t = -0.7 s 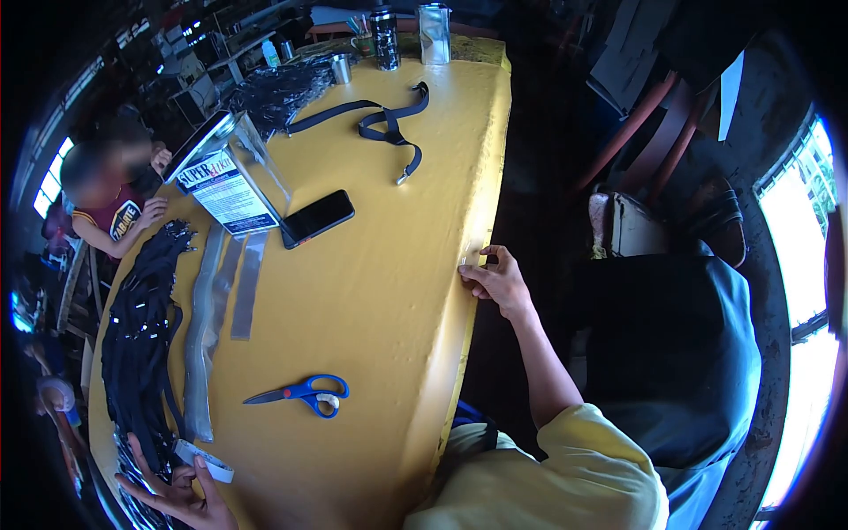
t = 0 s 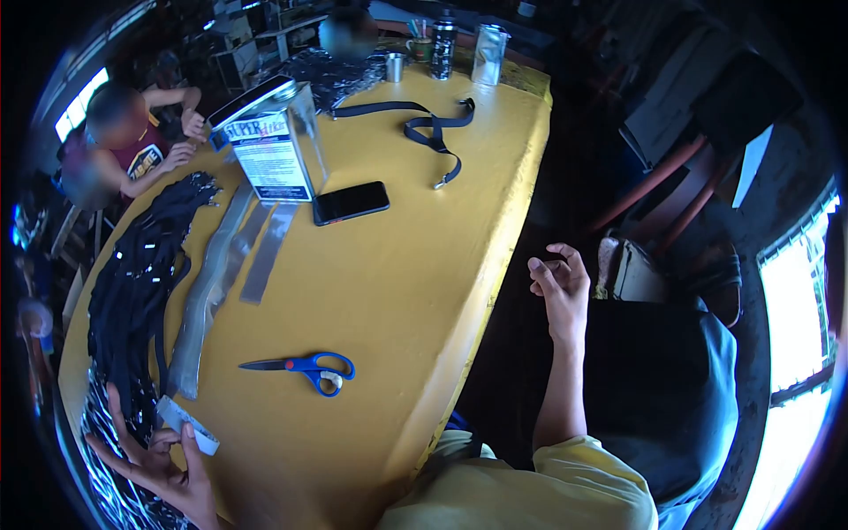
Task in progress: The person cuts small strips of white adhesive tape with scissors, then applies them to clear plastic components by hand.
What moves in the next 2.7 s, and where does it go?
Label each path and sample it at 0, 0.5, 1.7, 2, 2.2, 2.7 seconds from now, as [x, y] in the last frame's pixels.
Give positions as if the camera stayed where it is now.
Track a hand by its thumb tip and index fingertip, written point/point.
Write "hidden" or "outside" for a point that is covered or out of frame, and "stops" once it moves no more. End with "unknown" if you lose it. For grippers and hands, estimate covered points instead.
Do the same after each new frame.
roll of white adhesive tape: [187, 427] [204, 456] [214, 433] [216, 429] [232, 451] [242, 459]
left hand: [170, 424]/[89, 430] [252, 458]/[133, 461] [242, 433]/[139, 389] [232, 422]/[152, 379] [246, 436]/[161, 386] [252, 445]/[158, 386]
right hand: [533, 260]/[546, 249] [250, 416]/[226, 371] [240, 437]/[198, 416] [229, 417]/[194, 396] [216, 394]/[170, 340] [203, 393]/[172, 302]

